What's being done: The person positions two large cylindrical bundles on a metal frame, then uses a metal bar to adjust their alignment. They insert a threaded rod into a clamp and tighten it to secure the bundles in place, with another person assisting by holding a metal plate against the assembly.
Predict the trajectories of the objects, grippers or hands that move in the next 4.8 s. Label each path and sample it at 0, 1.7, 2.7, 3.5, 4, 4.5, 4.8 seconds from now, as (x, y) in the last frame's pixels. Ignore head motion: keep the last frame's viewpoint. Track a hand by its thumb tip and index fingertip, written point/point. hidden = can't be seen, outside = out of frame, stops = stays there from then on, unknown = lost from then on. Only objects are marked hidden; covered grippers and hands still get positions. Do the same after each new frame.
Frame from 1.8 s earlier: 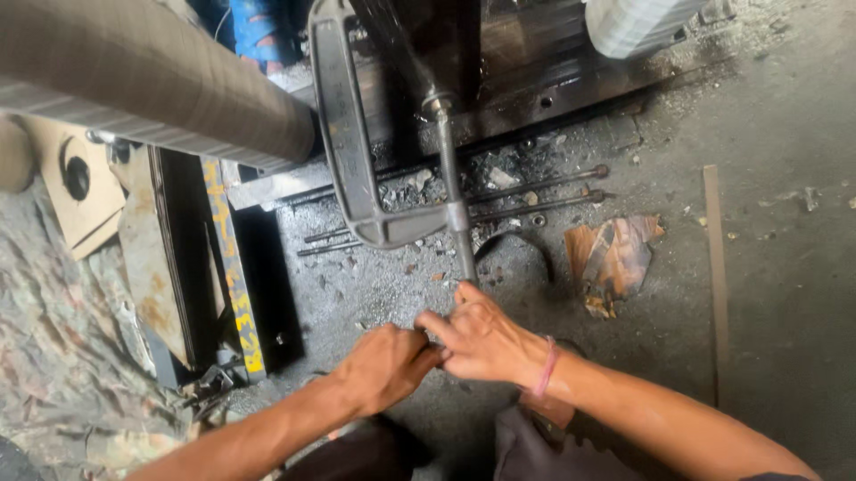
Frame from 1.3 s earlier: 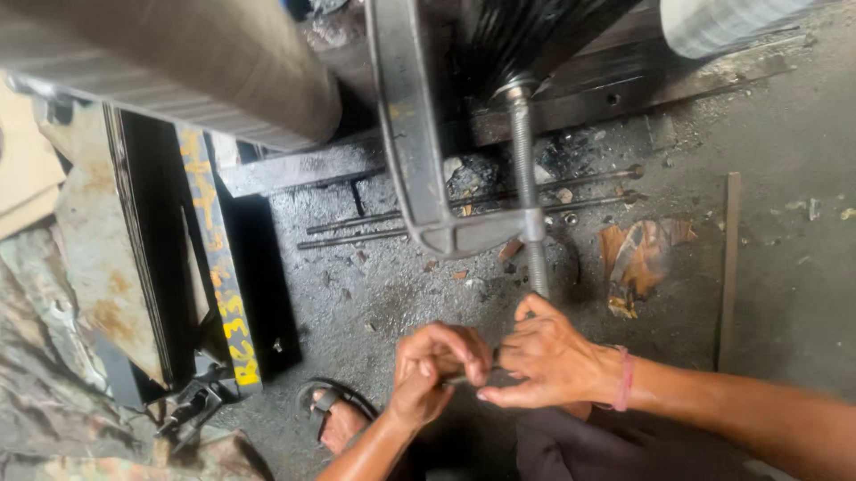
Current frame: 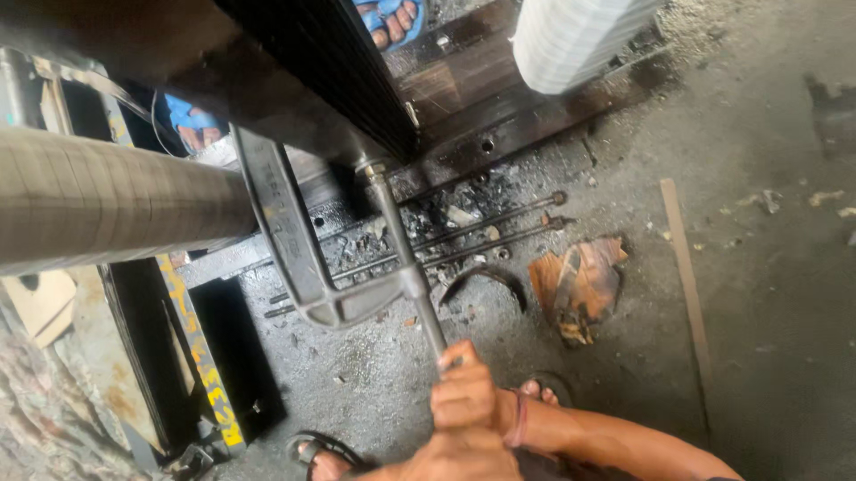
large metal C-clamp with screw handle: (358, 299) (389, 272) (405, 247) (415, 229) (417, 240) (411, 246) (410, 250)
left hand: outside/(537, 453) (558, 444)/(586, 420) (619, 474)/(570, 430) (605, 417)/(566, 384) (631, 462)/(583, 431) (624, 477)/(569, 444) (622, 480)/(569, 444)
right hand: (429, 418)/(457, 419) (449, 348)/(449, 353) (476, 315)/(478, 330) (474, 297)/(478, 298) (483, 308)/(481, 299) (479, 317)/(479, 310) (477, 319)/(477, 312)

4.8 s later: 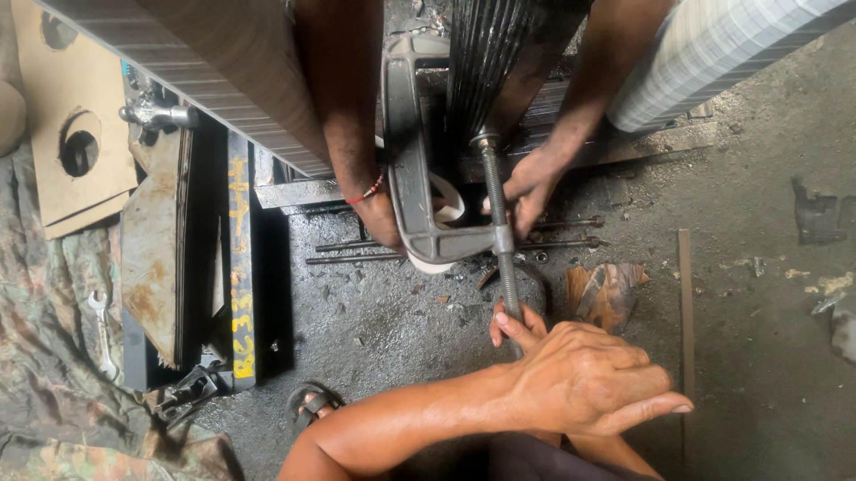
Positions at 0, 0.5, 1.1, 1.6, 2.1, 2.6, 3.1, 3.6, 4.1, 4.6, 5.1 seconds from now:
large metal C-clamp with screw handle: (452, 243) (456, 243) (451, 244) (448, 245) (448, 245) (448, 245) (447, 244) (463, 238) (479, 231) (491, 232) (503, 247)
left hand: (679, 417)/(625, 395) (681, 418)/(629, 397) (677, 417)/(632, 396) (676, 421)/(632, 400) (675, 422)/(640, 398) (672, 422)/(635, 399) (671, 418)/(634, 397) (686, 404)/(635, 391) (693, 408)/(653, 386) (538, 180)/(541, 172) (578, 110)/(491, 25)
right hand: (501, 318)/(497, 314) (503, 317)/(498, 315) (499, 322)/(495, 318) (494, 322)/(491, 320) (495, 323)/(491, 318) (493, 324)/(491, 321) (495, 322)/(490, 320) (515, 311)/(507, 311) (524, 308)/(521, 306) (555, 313)/(547, 312) (547, 324)/(548, 330)

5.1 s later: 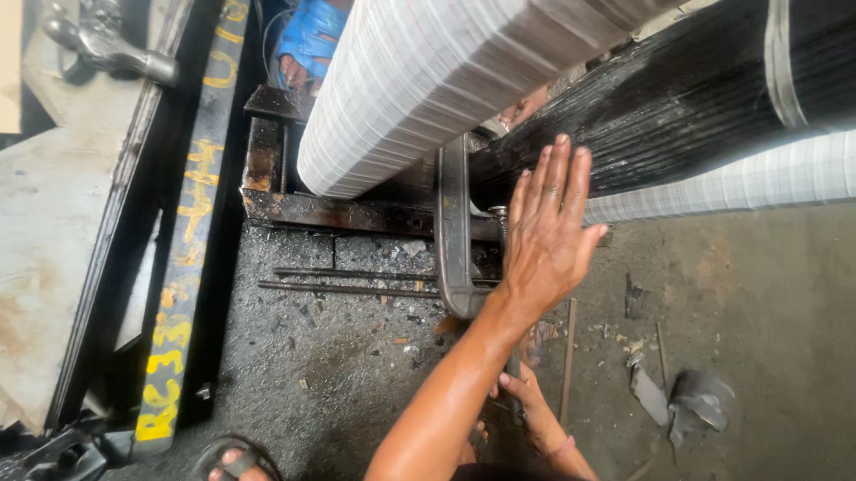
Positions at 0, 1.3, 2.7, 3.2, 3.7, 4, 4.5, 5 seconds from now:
large metal C-clamp with screw handle: (464, 299) (458, 289) (436, 282) (434, 283) (409, 283) (387, 281) (378, 279) (391, 291)
left hand: (605, 226)/(578, 148) (590, 235)/(589, 163) (567, 241)/(571, 174) (554, 252)/(545, 189) (532, 262)/(531, 203) (519, 261)/(519, 215) (509, 258)/(515, 225) (515, 291)/(517, 275)
right hand: (502, 375)/(494, 378) (489, 364)/(482, 362) (480, 360)/(474, 356) (478, 359)/(474, 356) (469, 361)/(456, 366) (450, 371)/(441, 377) (439, 382)/(430, 381) (444, 378)/(436, 383)

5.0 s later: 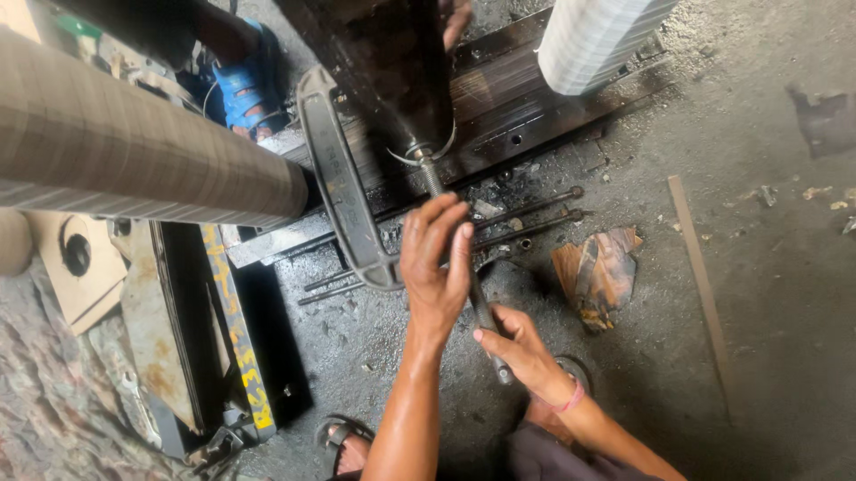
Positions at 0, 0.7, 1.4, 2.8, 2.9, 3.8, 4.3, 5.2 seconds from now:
large metal C-clamp with screw handle: (388, 269) (435, 258) (447, 251) (454, 245) (453, 246) (457, 241) (424, 249) (411, 256)
left hand: (468, 225)/(462, 206) (540, 279)/(534, 267) (540, 271)/(540, 262) (539, 267)/(542, 256) (540, 267)/(543, 256) (538, 268)/(539, 258) (523, 264)/(524, 255) (527, 269)/(528, 261)
right hand: (475, 334)/(482, 338) (514, 336)/(513, 337) (521, 325)/(516, 317) (530, 314)/(524, 305) (529, 313)/(522, 305) (535, 310)/(530, 315) (493, 317)/(488, 319) (504, 329)/(489, 354)

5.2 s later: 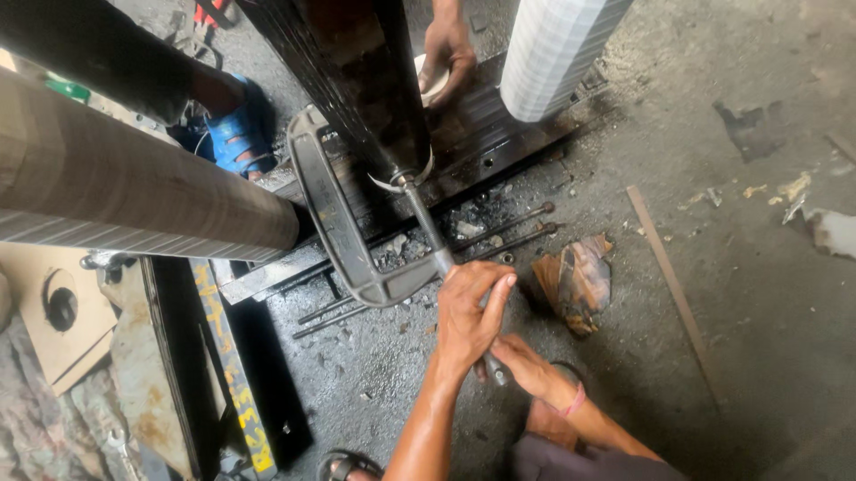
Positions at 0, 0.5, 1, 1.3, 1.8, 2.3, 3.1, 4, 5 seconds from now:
large metal C-clamp with screw handle: (400, 282) (405, 285) (418, 283) (413, 282) (417, 278) (429, 275) (438, 271) (421, 277) (388, 294)
left hand: (510, 279)/(510, 272) (519, 282)/(515, 278) (528, 282)/(521, 283) (546, 379)/(500, 369) (523, 374)/(517, 365) (533, 375)/(524, 370) (542, 379)/(529, 368) (517, 364)/(508, 369) (481, 330)/(468, 283)
right hand: (495, 343)/(483, 370) (494, 354)/(497, 381) (500, 352)/(500, 368) (501, 358)/(505, 369) (501, 364)/(504, 367) (505, 362)/(507, 359) (512, 366)/(509, 347) (510, 381)/(504, 366) (525, 339)/(540, 364)

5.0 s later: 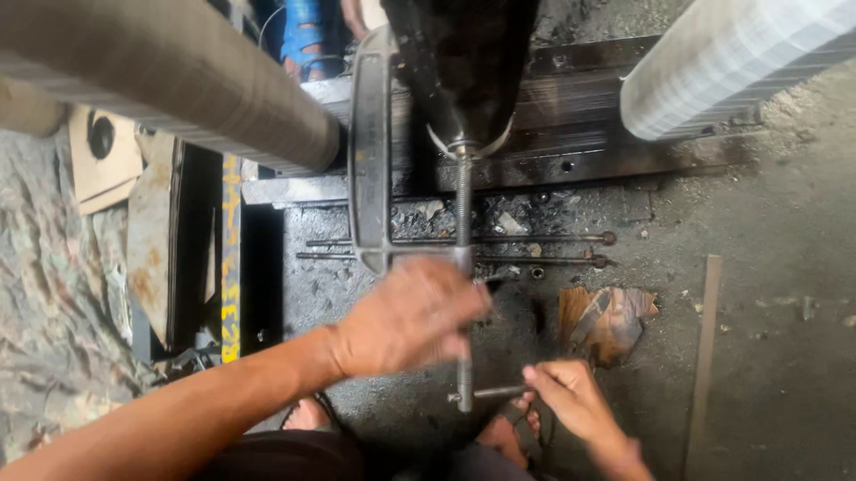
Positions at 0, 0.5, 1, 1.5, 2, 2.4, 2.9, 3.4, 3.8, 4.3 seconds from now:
large metal C-clamp with screw handle: (404, 255) (402, 240) (428, 234) (435, 242) (423, 236) (426, 242) (417, 242) (426, 235) (421, 235) (420, 233)
left hand: (475, 352)/(485, 294) (467, 260)/(433, 241) (495, 258)/(462, 239) (483, 298)/(465, 239) (454, 254)/(450, 238) (463, 256)/(462, 231) (451, 253)/(452, 233) (450, 258)/(458, 231) (444, 246)/(455, 230) (451, 259)/(459, 223)
right hand: (521, 362)/(524, 391) (647, 377)/(579, 382) (380, 360)/(390, 342) (467, 349)/(441, 348) (571, 332)/(558, 360) (382, 362)/(372, 357) (466, 361)/(479, 350) (575, 353)/(544, 357) (610, 394)/(549, 416) (621, 391)/(559, 415)

